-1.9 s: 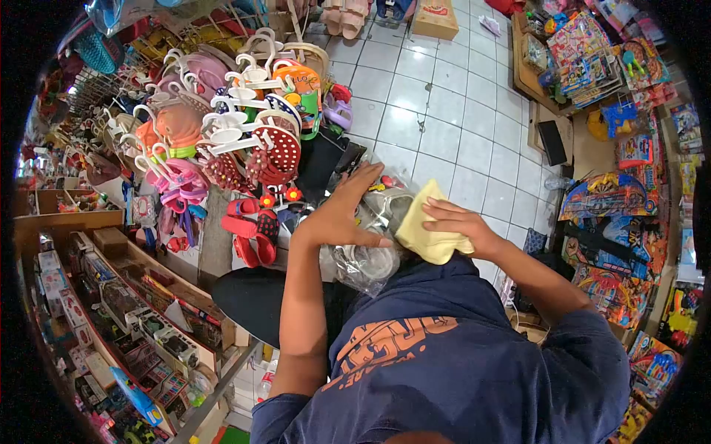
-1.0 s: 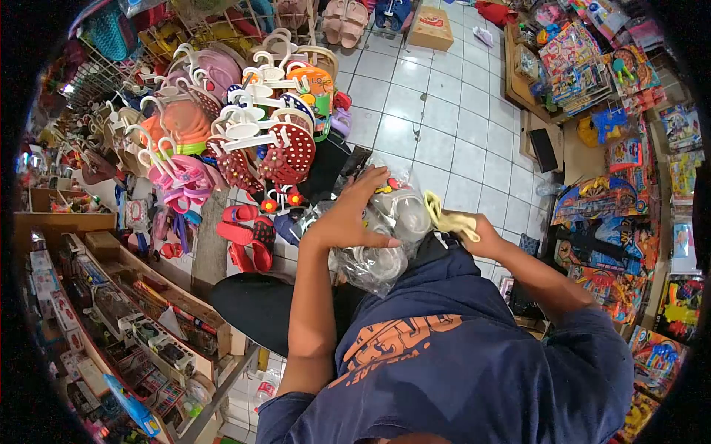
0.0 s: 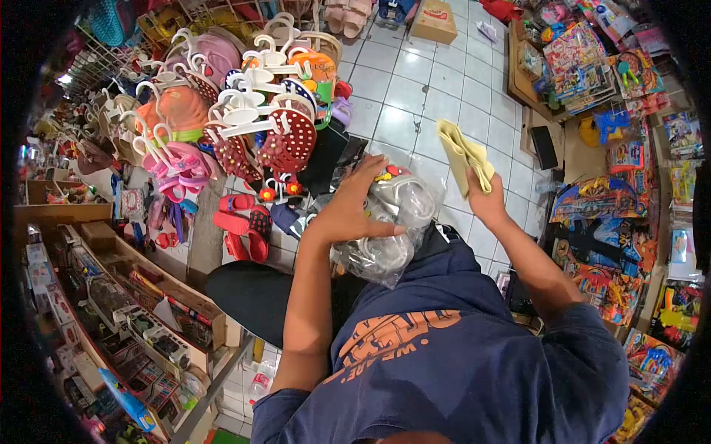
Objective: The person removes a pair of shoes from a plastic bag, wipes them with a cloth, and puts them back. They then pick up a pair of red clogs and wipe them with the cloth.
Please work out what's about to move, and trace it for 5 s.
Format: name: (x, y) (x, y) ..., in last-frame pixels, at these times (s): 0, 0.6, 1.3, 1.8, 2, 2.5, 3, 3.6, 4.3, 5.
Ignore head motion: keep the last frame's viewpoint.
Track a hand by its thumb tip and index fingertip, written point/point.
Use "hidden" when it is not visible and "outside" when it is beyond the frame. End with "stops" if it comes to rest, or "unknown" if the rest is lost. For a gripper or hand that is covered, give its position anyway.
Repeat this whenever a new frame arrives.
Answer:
yellow cloth: (464, 158) (470, 168) (409, 175) (414, 170) (452, 141) (418, 156) (438, 128) (434, 246) (426, 171) (459, 86)
gray clogs in clear plastic bag: (383, 222) (384, 219) (380, 217) (397, 217) (399, 213) (400, 210) (399, 208) (394, 194) (397, 207) (418, 144)
left hand: (396, 234)/(385, 163) (392, 231)/(381, 160) (371, 251)/(373, 181) (405, 244)/(381, 177) (405, 238)/(413, 178) (411, 227)/(413, 177) (404, 238)/(405, 171) (400, 242)/(409, 168) (402, 247)/(403, 179) (411, 211)/(429, 138)
right hand: (459, 176)/(457, 163) (466, 186)/(462, 176) (415, 187)/(403, 168) (426, 179)/(424, 155) (473, 135)/(467, 133) (435, 170)/(426, 143) (433, 176)/(429, 136) (461, 257)/(436, 245) (439, 193)/(423, 176) (452, 124)/(449, 98)

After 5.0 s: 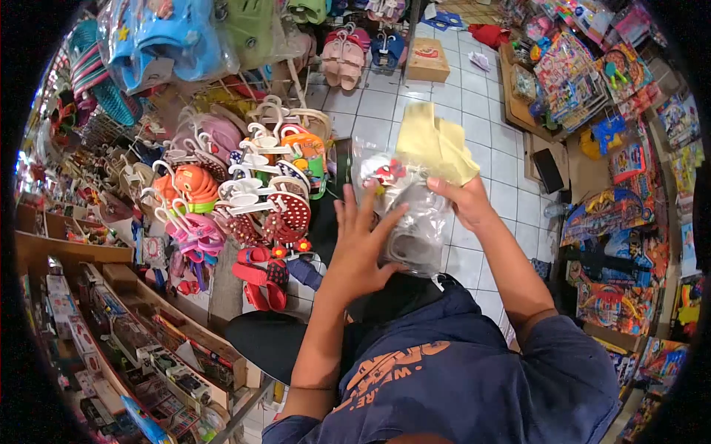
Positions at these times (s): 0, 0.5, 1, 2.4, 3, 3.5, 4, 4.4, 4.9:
yellow cloth: (435, 145) (347, 267) (340, 285) (341, 273) (437, 207) (378, 263) (407, 259) (382, 229) (443, 227)
gray clogs in clear plastic bag: (400, 209) (366, 227) (360, 235) (376, 258) (377, 260) (381, 278) (385, 265) (382, 266) (389, 271)
left hand: (400, 269)/(406, 205) (313, 259)/(341, 231) (323, 249)/(333, 231) (324, 245)/(340, 245) (321, 241)/(334, 258) (360, 242)/(364, 223) (372, 242)/(370, 212) (387, 271)/(370, 218) (394, 268)/(376, 217)
right hand: (430, 185)/(429, 157) (392, 284)/(360, 271) (373, 296)/(349, 271) (376, 286)/(344, 258) (450, 244)/(433, 220) (395, 282)/(362, 257) (424, 262)/(403, 249) (408, 229)/(386, 210) (452, 229)/(438, 220)

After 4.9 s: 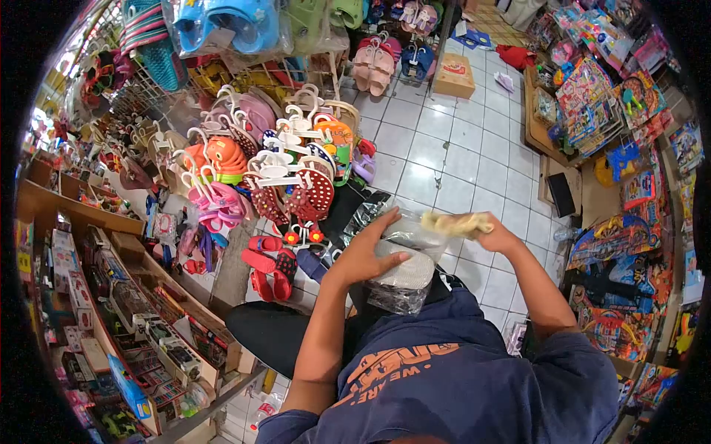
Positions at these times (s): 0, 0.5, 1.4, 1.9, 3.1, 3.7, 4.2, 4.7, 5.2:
yellow cloth: (455, 224) (445, 199) (306, 212) (255, 314) (264, 256) stops
gray clogs in clear plastic bag: (400, 261) (403, 257) (230, 296) (221, 299) (215, 299) (247, 292) (261, 289) (249, 279) (160, 133)
left hand: (405, 258)/(393, 208) (408, 269)/(413, 232) (180, 316)/(224, 312) (198, 299)/(214, 298) (203, 295)/(210, 296) (229, 293)/(232, 289) (236, 290)/(235, 284) (219, 271)/(215, 263) (96, 71)/(109, 69)
right hand: (463, 230)/(451, 220) (447, 221)/(437, 203) (272, 317)/(238, 273) (239, 320)/(225, 325) (261, 267)/(267, 255) (250, 279)/(244, 263) (259, 273)/(261, 260) (243, 257)/(246, 241) (111, 44)/(139, 31)

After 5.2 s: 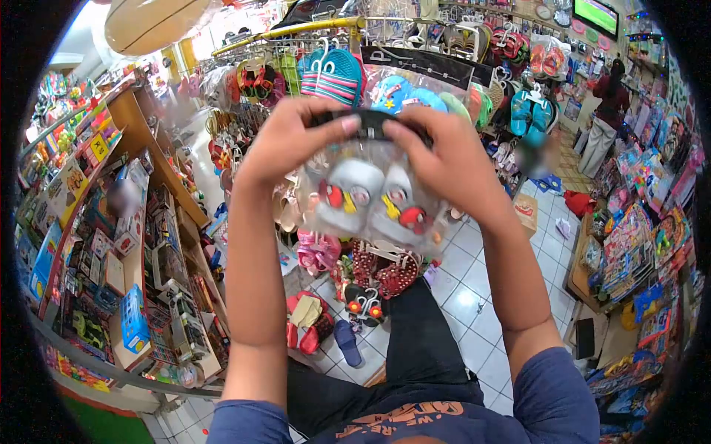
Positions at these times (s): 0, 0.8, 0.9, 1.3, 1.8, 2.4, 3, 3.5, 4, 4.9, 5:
yellow cloth: (306, 313) (306, 313) (306, 313) (306, 313) (306, 313) (306, 313) (306, 313) (306, 313) (306, 314) (352, 358) (352, 358)
gray clogs in clear plastic bag: (370, 189) (375, 122) (381, 127) (396, 130) (446, 129) stops
left hand: (356, 126)/(351, 126) (376, 53)/(369, 56) (383, 61)/(374, 59) (389, 81)/(364, 46) (319, 259)/(315, 250) (283, 310)/(276, 306) (280, 307)/(276, 304) (297, 309)/(294, 308) (297, 312)/(293, 311) (291, 312)/(286, 315) (292, 313)/(287, 315)
right hand: (391, 132)/(395, 132) (406, 54)/(412, 59) (414, 59)/(420, 59) (437, 88)/(450, 63) (352, 352)/(344, 338) (279, 369)/(282, 368) (316, 347)/(326, 344) (320, 325)/(330, 318) (309, 311)/(318, 306) (329, 325)/(333, 312) (317, 321)/(317, 306)

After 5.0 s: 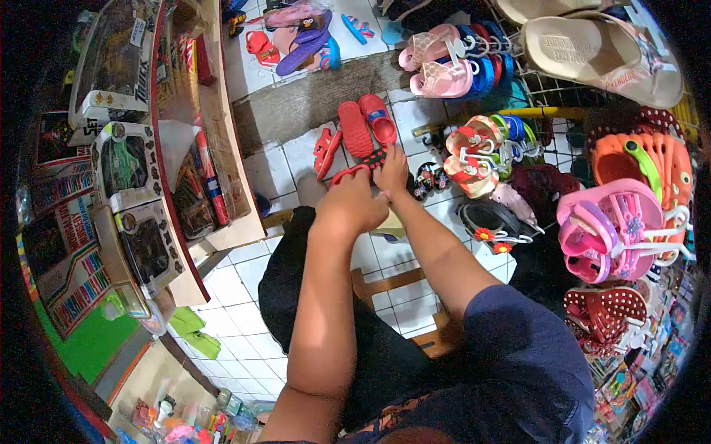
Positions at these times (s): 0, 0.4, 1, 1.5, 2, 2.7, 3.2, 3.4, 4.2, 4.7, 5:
pair of red clogs: (367, 123) (363, 121) (374, 120) (415, 250) (465, 302) (461, 269) (480, 249) (478, 246) (461, 227) (482, 221) (476, 226)
left hand: (385, 194)/(363, 178) (394, 203)/(370, 178) (381, 190)/(356, 171) (382, 229)/(392, 183) (442, 275)/(459, 244) (457, 274)/(416, 230) (472, 252)/(462, 246) (480, 259)/(465, 253) (465, 233)/(452, 235) (452, 245)/(445, 239) (454, 257)/(447, 231)
right hand: (379, 166)/(392, 143) (349, 154)/(373, 118) (365, 149)/(387, 126) (430, 233)/(420, 240) (518, 243)/(474, 245) (473, 252)/(457, 230) (468, 237)/(476, 222) (462, 235)/(478, 216) (463, 237)/(473, 220) (470, 256)/(491, 223) (474, 252)/(486, 224)

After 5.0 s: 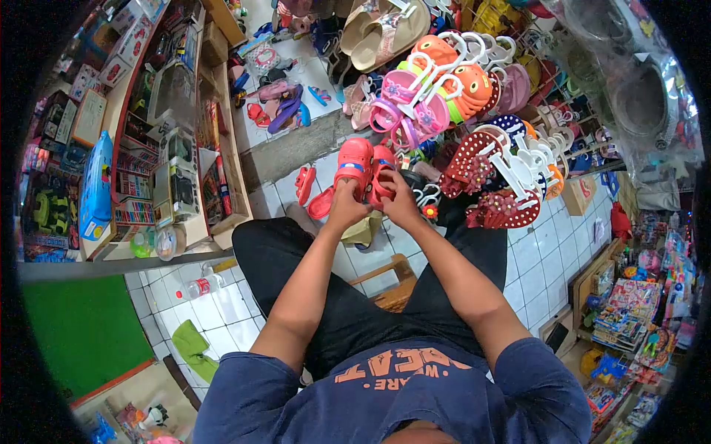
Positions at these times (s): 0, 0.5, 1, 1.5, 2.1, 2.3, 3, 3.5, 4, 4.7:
left hand: (372, 207)/(361, 188) (375, 200)/(369, 188) (371, 192)/(366, 185) (360, 190)/(351, 189) (356, 192)/(350, 189) (358, 193)/(349, 194) (363, 180)/(360, 174) (357, 175)/(358, 166) (360, 185)/(360, 176) (357, 184)/(350, 185)
right hand: (383, 198)/(381, 173) (381, 200)/(375, 182) (377, 195)/(373, 183) (381, 169)/(398, 157) (379, 165)/(392, 160) (380, 166)/(395, 161) (373, 183)/(400, 146) (370, 192)/(401, 148) (369, 194)/(401, 150) (372, 200)/(402, 173)

